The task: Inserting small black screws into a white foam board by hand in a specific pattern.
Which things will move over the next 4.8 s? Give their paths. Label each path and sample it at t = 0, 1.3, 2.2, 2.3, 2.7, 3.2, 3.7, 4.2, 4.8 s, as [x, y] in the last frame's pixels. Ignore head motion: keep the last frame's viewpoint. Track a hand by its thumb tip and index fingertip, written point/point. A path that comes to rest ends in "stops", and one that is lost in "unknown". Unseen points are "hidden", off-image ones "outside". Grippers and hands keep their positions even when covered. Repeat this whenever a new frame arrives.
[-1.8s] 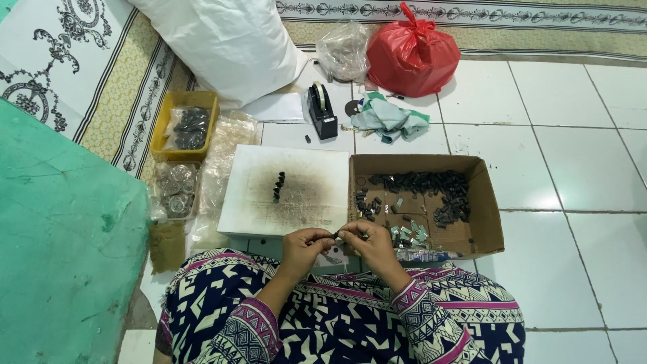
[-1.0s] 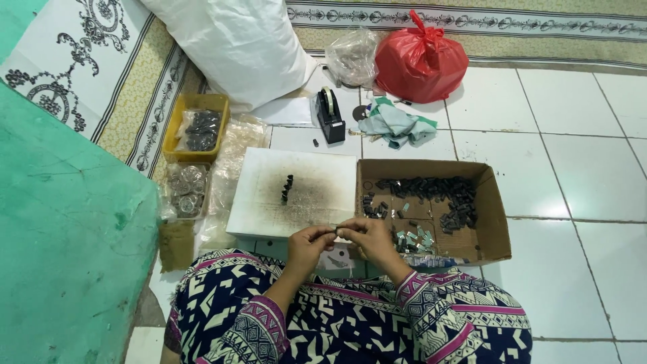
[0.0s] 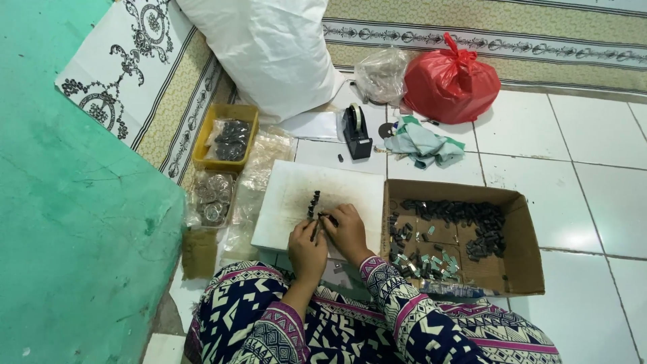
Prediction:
small black clip piece: hidden hidden hidden hidden hidden hidden [400, 249] [364, 276] [357, 262]
left hand: [320, 232]/[316, 224] [441, 237]/[443, 227] [432, 247]/[427, 228] [434, 253]/[428, 237] [434, 251]/[429, 239] [450, 249]/[445, 233] [411, 255]/[408, 249] [371, 288]/[364, 274] [362, 268]/[361, 260]
right hand: [324, 218]/[324, 214] [462, 241]/[462, 232] [445, 239]/[438, 231] [447, 246]/[445, 241] [454, 245]/[446, 230] [445, 236]/[441, 223] [407, 248]/[407, 243] [373, 274]/[371, 274] [385, 251]/[384, 249]

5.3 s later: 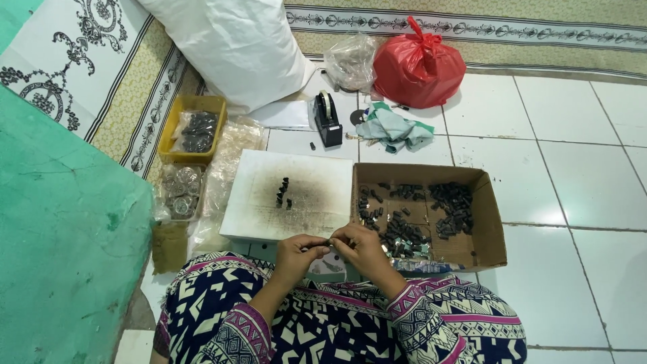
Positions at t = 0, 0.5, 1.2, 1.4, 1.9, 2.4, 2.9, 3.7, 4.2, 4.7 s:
small black clip piece: [289, 203] [289, 203] [289, 203] [289, 203] [289, 203] [289, 203] [291, 200] [294, 195] [295, 184] [293, 185]
small black clip piece: [327, 243] [327, 250] [314, 224] [296, 212] hidden hidden hidden hidden hidden hidden
left hand: [325, 249]/[326, 241] [326, 257]/[327, 249] [313, 229]/[312, 218] [297, 214]/[300, 201] [284, 206]/[292, 188] [282, 209]/[289, 192] [273, 209]/[275, 193] [278, 200]/[272, 194] stops
right hand: [334, 242]/[332, 238] [333, 249]/[333, 249] [320, 228]/[321, 221] [314, 213]/[314, 206] [297, 198]/[298, 194] [309, 206]/[307, 198] [293, 206]/[290, 201] [296, 201]/[297, 189] [298, 191]/[298, 181] [289, 198]/[291, 192]

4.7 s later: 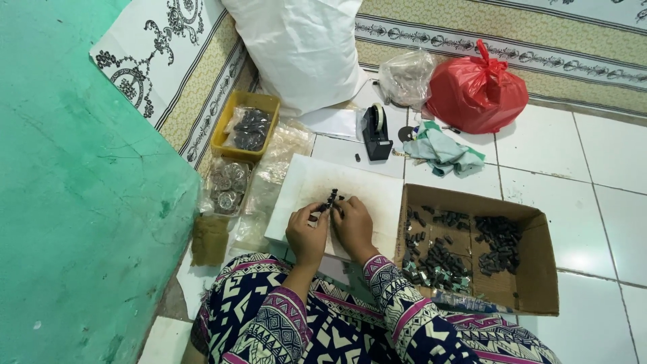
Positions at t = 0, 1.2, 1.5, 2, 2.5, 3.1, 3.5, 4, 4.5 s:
small black clip piece: hidden [348, 226] [346, 227] [349, 228] [338, 219] [335, 216] [337, 218] stops
left hand: [326, 212]/[320, 206] [354, 230]/[349, 228] [353, 232]/[349, 228] [354, 232]/[351, 227] [340, 224]/[338, 217] [321, 220]/[329, 206] [342, 231]/[350, 221] [437, 273]/[442, 267] [438, 248]/[441, 244]
right hand: [334, 211]/[336, 205] [358, 227]/[359, 224] [354, 228]/[356, 224] [354, 229]/[356, 228] [340, 225]/[343, 220] [341, 220]/[338, 213] [366, 232]/[364, 220] [474, 269]/[476, 263] [460, 251]/[466, 254]

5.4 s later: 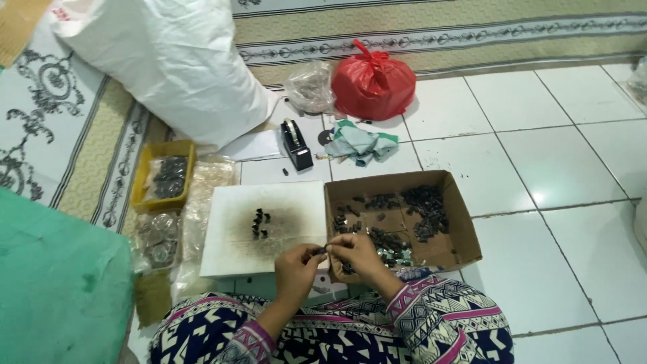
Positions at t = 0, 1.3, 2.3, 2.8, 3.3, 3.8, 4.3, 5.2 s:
small black clip piece: [320, 250] [304, 265] [285, 243] [265, 223] stops
left hand: [322, 256]/[322, 251] [300, 275]/[301, 265] [279, 249]/[278, 242] [254, 239]/[252, 216] [254, 240]/[254, 218] [300, 249]/[306, 237] [364, 252]/[367, 246] [365, 244]/[366, 245]
right hand: [331, 251]/[327, 249] [309, 267]/[306, 265] [284, 249]/[288, 242] [268, 224]/[268, 219] [273, 227]/[272, 221] [375, 242]/[376, 234] [378, 242]/[382, 241] [374, 248]/[374, 237]

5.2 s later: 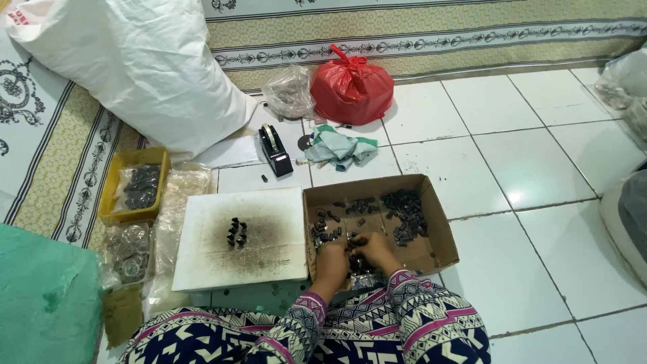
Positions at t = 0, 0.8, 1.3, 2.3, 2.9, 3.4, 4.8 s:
small black clip piece: hidden [305, 279] [278, 292] [283, 283] [290, 288] [293, 290] [243, 230]
left hand: [344, 250]/[344, 252] [299, 292]/[297, 279] [276, 304]/[276, 296] [275, 292]/[276, 284] [283, 299]/[285, 291] [286, 299]/[288, 292] [234, 249]/[225, 219]
right hand: [353, 253]/[354, 243] [314, 276]/[312, 278] [283, 292]/[281, 293] [282, 287]/[283, 289] [290, 292]/[291, 291] [294, 292]/[294, 291] [243, 231]/[244, 228]

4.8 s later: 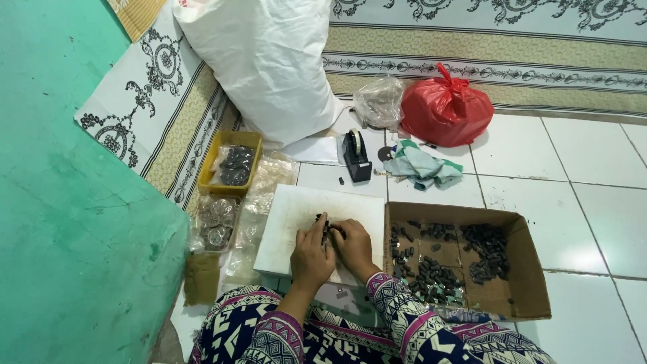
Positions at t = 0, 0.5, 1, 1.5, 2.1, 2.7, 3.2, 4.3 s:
left hand: [325, 245]/[325, 214] [326, 250]/[329, 222] [405, 290]/[414, 276] [422, 276]/[427, 269] [420, 278]/[423, 270] [372, 294]/[372, 279] [356, 280]/[364, 270] [359, 281]/[361, 273]
right hand: [332, 230]/[333, 227] [343, 237]/[340, 230] [462, 283]/[464, 276] [440, 271]/[442, 272] [434, 276]/[439, 267] [375, 288]/[371, 282] [368, 278]/[366, 280] [373, 280]/[371, 278]

